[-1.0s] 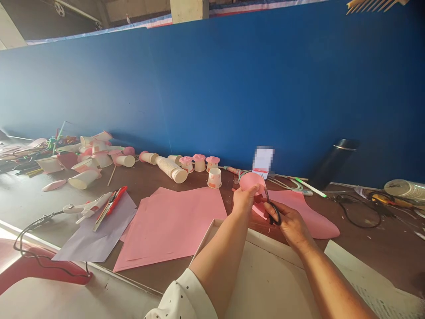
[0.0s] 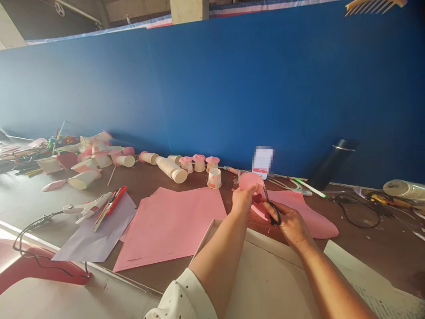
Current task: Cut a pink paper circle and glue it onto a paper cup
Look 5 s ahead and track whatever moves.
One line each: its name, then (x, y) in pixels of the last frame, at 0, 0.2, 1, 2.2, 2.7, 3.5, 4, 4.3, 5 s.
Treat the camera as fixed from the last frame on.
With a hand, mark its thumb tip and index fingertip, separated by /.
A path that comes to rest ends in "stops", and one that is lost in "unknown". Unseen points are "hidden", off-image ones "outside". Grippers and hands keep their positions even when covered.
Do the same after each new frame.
right hand: (264, 203)/(258, 202) (264, 204)/(259, 202) (267, 200)/(260, 207) (266, 202)/(260, 204) (264, 204)/(259, 202) (264, 202)/(263, 211) (265, 203)/(261, 207) stops

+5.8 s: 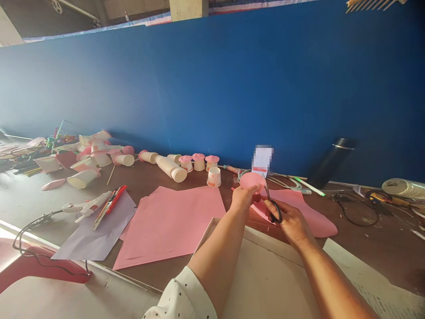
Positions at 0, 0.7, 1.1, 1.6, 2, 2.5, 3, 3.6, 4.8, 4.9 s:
pink paper circle: (252, 182) (252, 181) (252, 181) (252, 182) (252, 182) (252, 181) (251, 181) (243, 178) (237, 183) (237, 184)
pink paper sheet with cutouts: (299, 210) (299, 210) (299, 209) (299, 209) (300, 210) (300, 210) (300, 210) (321, 224) stops
left hand: (260, 185)/(256, 186) (261, 184)/(256, 187) (259, 184)/(255, 187) (260, 185)/(255, 187) (259, 185)/(256, 187) (258, 184)/(254, 186) (257, 183)/(253, 185) (250, 185)/(250, 185) (241, 185)/(240, 191) (242, 186)/(240, 191)
right hand: (266, 200)/(265, 212) (266, 200)/(264, 211) (265, 200)/(262, 208) (266, 200)/(261, 206) (265, 200)/(268, 215) (266, 200)/(268, 214) (266, 199)/(263, 207) (271, 198)/(268, 203) (266, 199)/(262, 204) (270, 200)/(266, 202)

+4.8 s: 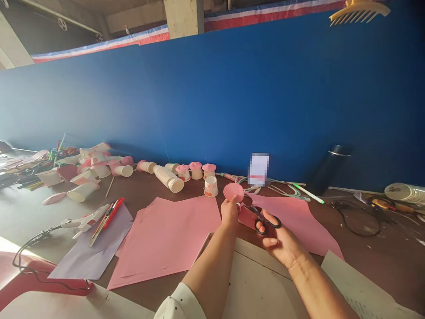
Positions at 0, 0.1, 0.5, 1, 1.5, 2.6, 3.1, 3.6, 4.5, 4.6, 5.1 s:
black-handled scissors: (261, 217) (263, 216) (297, 220) (278, 216) (272, 221) (260, 221) stops
pink paper circle: (234, 192) (233, 193) (236, 195) (237, 194) (242, 196) (243, 189) (249, 191) stops
left hand: (238, 194)/(236, 200) (238, 195)/(237, 201) (240, 199)/(238, 202) (241, 199)/(238, 202) (247, 198)/(243, 202) (246, 193)/(244, 198) (251, 196)/(246, 202) stops
right hand: (262, 210)/(258, 215) (266, 210)/(262, 213) (302, 210)/(295, 212) (271, 219)/(283, 227) (269, 226)/(282, 229) (252, 224)/(252, 217) (255, 221)/(253, 214) (254, 222)/(253, 214) (251, 220)/(250, 217) stops

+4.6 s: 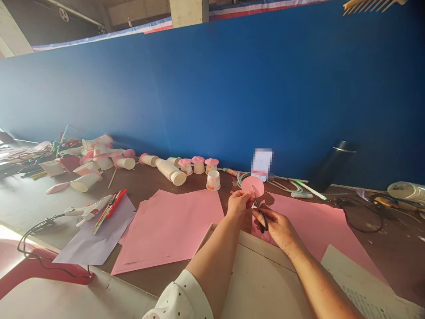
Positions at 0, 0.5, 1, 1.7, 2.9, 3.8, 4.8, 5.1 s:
black-handled scissors: (260, 214) (261, 214) (260, 214) (260, 214) (261, 214) (259, 215) (271, 220) (271, 219)
pink paper circle: (252, 187) (253, 187) (252, 188) (252, 188) (252, 188) (249, 185) (272, 200) (272, 201)
left hand: (255, 190)/(249, 195) (254, 190)/(249, 196) (255, 189)/(248, 196) (255, 189)/(248, 196) (254, 189)/(248, 195) (250, 187)/(246, 194) (273, 201)/(268, 204) (275, 202)/(270, 206)
right hand: (254, 214)/(252, 211) (253, 213)/(252, 212) (253, 213)/(252, 211) (253, 213)/(252, 210) (252, 214)/(252, 210) (256, 219)/(259, 214) (269, 216)/(273, 218) (270, 214)/(275, 218)

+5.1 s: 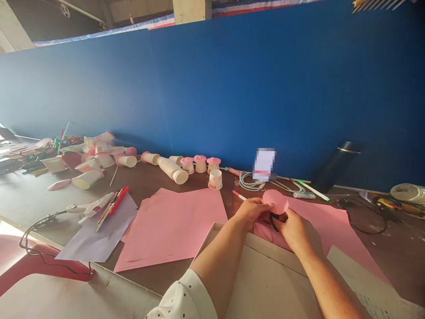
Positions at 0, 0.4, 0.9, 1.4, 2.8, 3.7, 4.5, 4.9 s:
black-handled scissors: (274, 219) (272, 218) (272, 215) (272, 213) (292, 195) (295, 198) (292, 199) (291, 200)
pink paper circle: (275, 201) (279, 203) (281, 203) (284, 204) (266, 186) (271, 191) stops
left hand: (279, 202)/(273, 206) (280, 205)/(275, 210) (281, 206)/(275, 210) (283, 209)/(277, 211) (265, 192)/(265, 195) (269, 195)/(265, 199) (264, 192)/(262, 195) (265, 192)/(262, 197)
right hand: (272, 214)/(277, 218) (269, 214)/(276, 224) (271, 213)/(275, 222) (272, 212)/(276, 221) (283, 198)/(285, 192) (283, 197)/(287, 195) (281, 198)/(283, 196) (280, 198)/(281, 196)

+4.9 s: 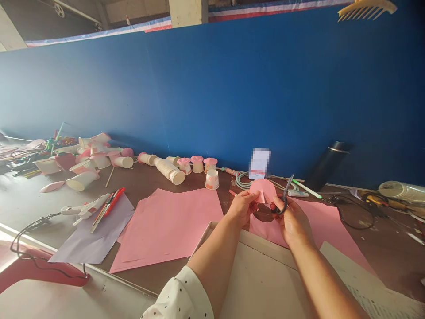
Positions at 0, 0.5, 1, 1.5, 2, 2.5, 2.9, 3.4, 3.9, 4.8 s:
black-handled scissors: (285, 198) (285, 198) (285, 197) (284, 198) (283, 197) (282, 199) (282, 198) (282, 197) (280, 198) (268, 203)
pink paper circle: (263, 191) (263, 191) (263, 191) (264, 192) (264, 192) (264, 192) (263, 192) (263, 192) (262, 191) (251, 189)
left hand: (260, 191)/(258, 196) (260, 191)/(258, 196) (260, 191)/(259, 196) (261, 192)/(258, 196) (260, 191)/(258, 196) (260, 191)/(258, 195) (260, 191)/(257, 195) (260, 191)/(256, 195) (259, 191)/(256, 194) (253, 186)/(251, 188)
right hand: (274, 196)/(276, 194) (274, 196)/(276, 195) (273, 197)/(276, 194) (272, 197)/(276, 194) (273, 196)/(276, 194) (272, 198)/(275, 195) (272, 198)/(274, 195) (273, 198)/(275, 195) (271, 200)/(272, 195) (262, 203)/(261, 198)

